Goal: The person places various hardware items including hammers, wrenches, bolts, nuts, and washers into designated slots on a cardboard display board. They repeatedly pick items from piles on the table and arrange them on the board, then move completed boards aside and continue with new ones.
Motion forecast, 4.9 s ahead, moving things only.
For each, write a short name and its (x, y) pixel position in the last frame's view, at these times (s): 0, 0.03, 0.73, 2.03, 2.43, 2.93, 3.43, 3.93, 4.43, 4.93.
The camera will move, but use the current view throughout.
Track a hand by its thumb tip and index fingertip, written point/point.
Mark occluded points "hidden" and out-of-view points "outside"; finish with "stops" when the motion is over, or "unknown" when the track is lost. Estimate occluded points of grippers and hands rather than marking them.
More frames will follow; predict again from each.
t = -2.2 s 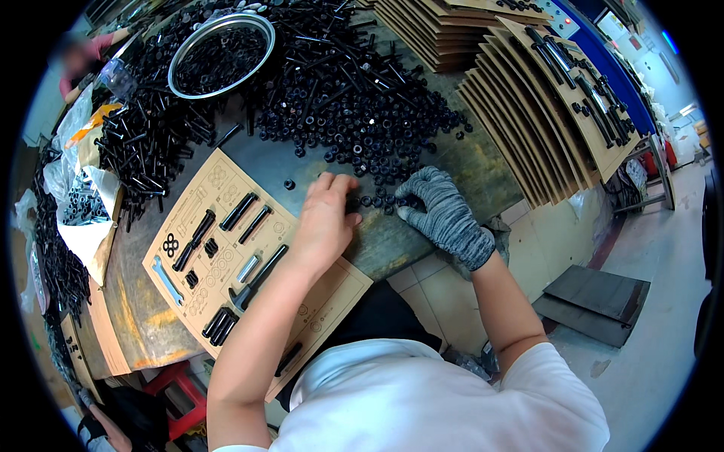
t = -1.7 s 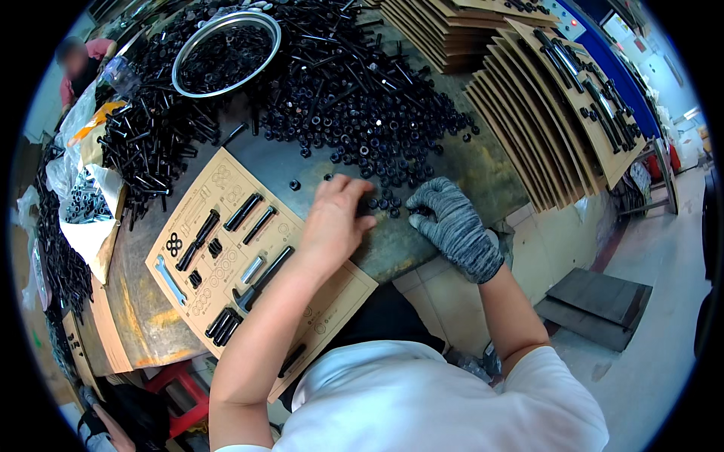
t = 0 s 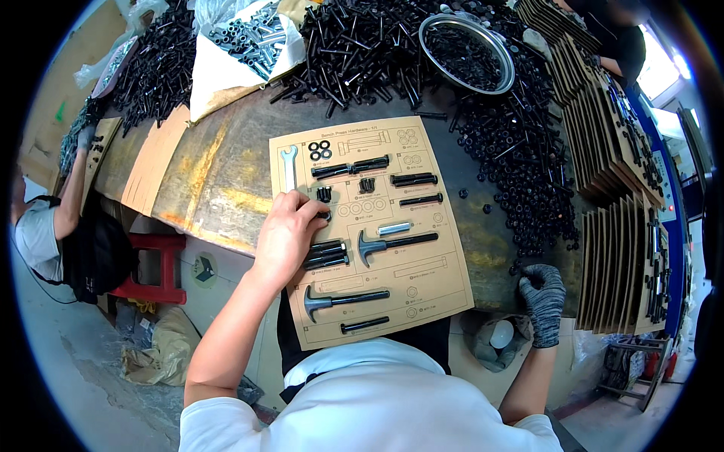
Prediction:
pair of black nuts: hidden hidden hidden (520, 273) (514, 273) (515, 270) (501, 245) (485, 219) (475, 213) (464, 207)
small handful of black nuts: hidden hidden hidden hidden hidden (460, 221) (342, 231) (317, 234) (318, 243) (326, 247)
left hand: (319, 224)/(321, 210) (320, 223)/(322, 210) (304, 233)/(307, 214) (498, 231)/(500, 217) (494, 231)/(495, 221) (462, 229)/(466, 215) (344, 240)/(343, 221) (320, 244)/(317, 226) (320, 253)/(317, 235) (328, 257)/(323, 239)
right hand: (524, 280)/(530, 271) (526, 279)/(532, 269) (409, 151)/(399, 134) (514, 277)/(523, 267) (508, 281)/(516, 267) (516, 273)/(520, 263) (467, 215)/(466, 202) (487, 231)/(491, 214) (483, 222)/(486, 214) (461, 213)/(465, 200)

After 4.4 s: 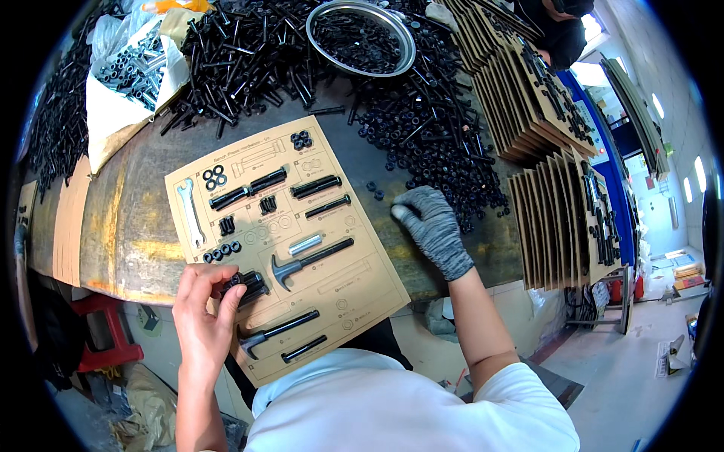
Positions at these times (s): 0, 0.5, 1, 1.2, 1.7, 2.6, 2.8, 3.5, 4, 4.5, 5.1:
pair of black nuts: (390, 204) (378, 200) (335, 144) (310, 159) stops
small handful of black nuts: (233, 281) (242, 283) (230, 287) (227, 289) (250, 294) (347, 324) (348, 322) (345, 314) stops
left hand: (239, 290)/(230, 273) (248, 292)/(237, 276) (239, 296)/(227, 280) (241, 297)/(229, 281) (260, 304)/(249, 286) (348, 335)/(338, 324) (351, 334)/(339, 323) (237, 291)/(231, 290) (136, 107)/(141, 97) (134, 77)/(132, 74) (262, 320)/(255, 315)
right hand: (401, 211)/(403, 202) (376, 206)/(378, 191) (342, 154)/(335, 139) (318, 164)/(310, 152) (345, 176)/(339, 159) (345, 310)/(343, 293) (345, 311)/(341, 293) (449, 143)/(445, 131) (476, 135)/(471, 134) (411, 221)/(407, 207) (349, 285)/(343, 272)

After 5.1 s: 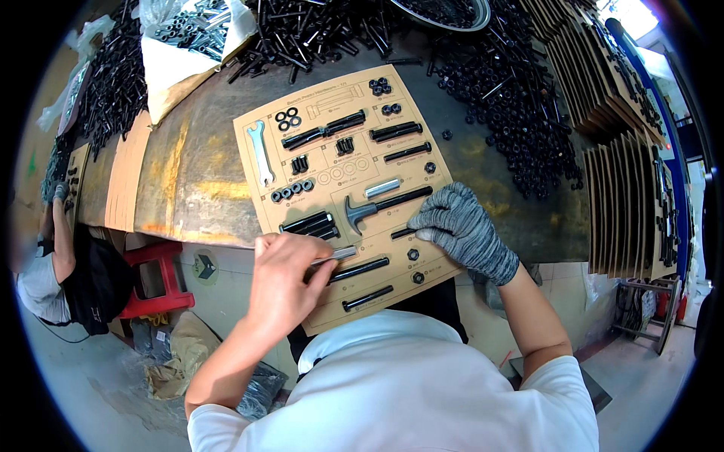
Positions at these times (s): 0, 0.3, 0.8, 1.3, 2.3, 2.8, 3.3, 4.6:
left hand: (327, 264)/(320, 257) (329, 266)/(326, 262) (310, 258)/(311, 251) (328, 217)/(327, 210) (307, 210)/(320, 194) (317, 202)/(330, 181) (310, 200)/(322, 182) (337, 56)/(341, 51)
right hand: (420, 238)/(416, 224) (419, 236)/(415, 221) (418, 289)/(420, 271) (450, 14)/(452, 7) (353, 171)/(362, 164) (375, 182)/(356, 170) (383, 171)/(375, 162) (414, 56)/(412, 54)

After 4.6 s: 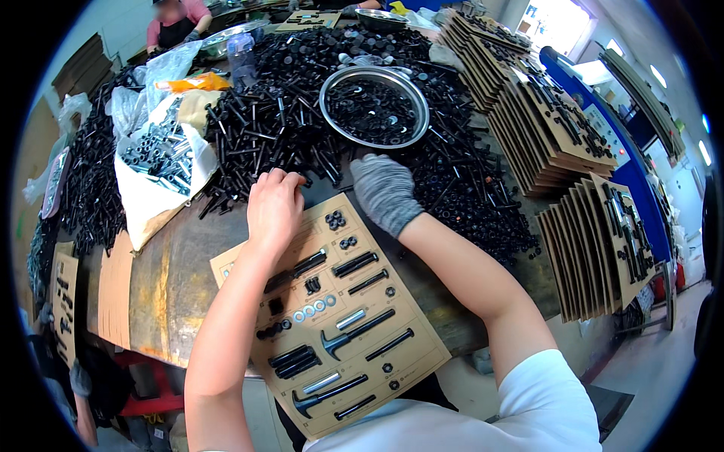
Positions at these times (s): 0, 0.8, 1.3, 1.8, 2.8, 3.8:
pair of thick black bolts: hidden hidden hidden hidden (310, 224) (267, 233)
left hand: (295, 190)/(298, 183) (387, 173)/(391, 166) (406, 177)/(394, 164) (413, 180)/(398, 176) (286, 250)/(281, 241) (217, 354)/(208, 341)
right hand: (365, 174)/(363, 171) (433, 163)/(433, 163) (468, 184)/(468, 186) (467, 201)/(477, 196) (315, 225)/(309, 215) (339, 227)/(330, 201)

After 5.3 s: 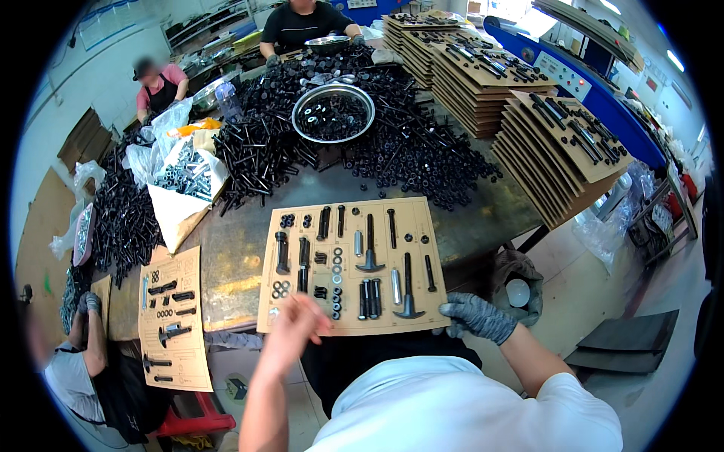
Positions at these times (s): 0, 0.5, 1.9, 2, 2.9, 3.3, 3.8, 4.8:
cardboard hardware board: (352, 266) (360, 269) (535, 120) (539, 118) (572, 135) (574, 133) (570, 121) (570, 121)
round metal bowl of washers: (334, 114) (334, 114) (334, 114) (334, 114) (334, 114) (334, 114) (332, 115) (396, 102)
left hand: (318, 305)/(316, 308) (271, 214)/(277, 209) (415, 63)/(427, 68) (425, 61)/(437, 67) (510, 84)/(504, 91) (507, 85)/(507, 87) (316, 144)/(320, 154) (391, 119)/(396, 122)
right hand: (442, 305)/(432, 312) (426, 331)/(422, 313) (626, 149)/(623, 148) (627, 147)/(624, 146) (636, 164)/(634, 161) (635, 175)/(637, 165) (641, 167)/(638, 167) (534, 146)/(528, 145)

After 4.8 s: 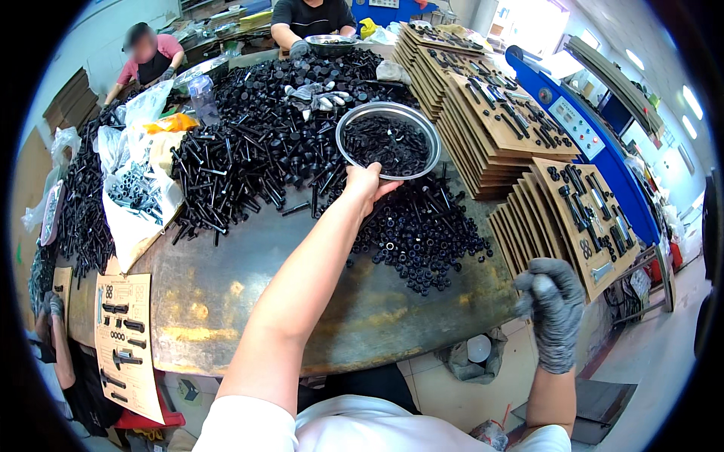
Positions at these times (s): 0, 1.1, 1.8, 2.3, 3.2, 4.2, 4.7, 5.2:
cardboard hardware board: (124, 342) (132, 345) (206, 353) (271, 332) (279, 329) stops
bunch of black bolts: hidden hidden hidden hidden (230, 150) (210, 223) (243, 352) (234, 358)
bunch of black bolts: hidden hidden hidden hidden (272, 147) (354, 246) (242, 333) (242, 345)
left hand: (377, 162)/(382, 164) (95, 329)/(97, 326) (141, 352)/(144, 340) (193, 338)/(198, 324) (225, 157)/(228, 152) (206, 231)/(205, 227) (237, 376)/(237, 368) (237, 375)/(226, 358)
right hand: (541, 278)/(533, 266) (151, 357)/(154, 340) (258, 336)/(246, 314) (336, 277)/(331, 272) (267, 151)/(279, 142) (361, 255)/(368, 260) (246, 341)/(250, 324) (253, 376)/(248, 365)

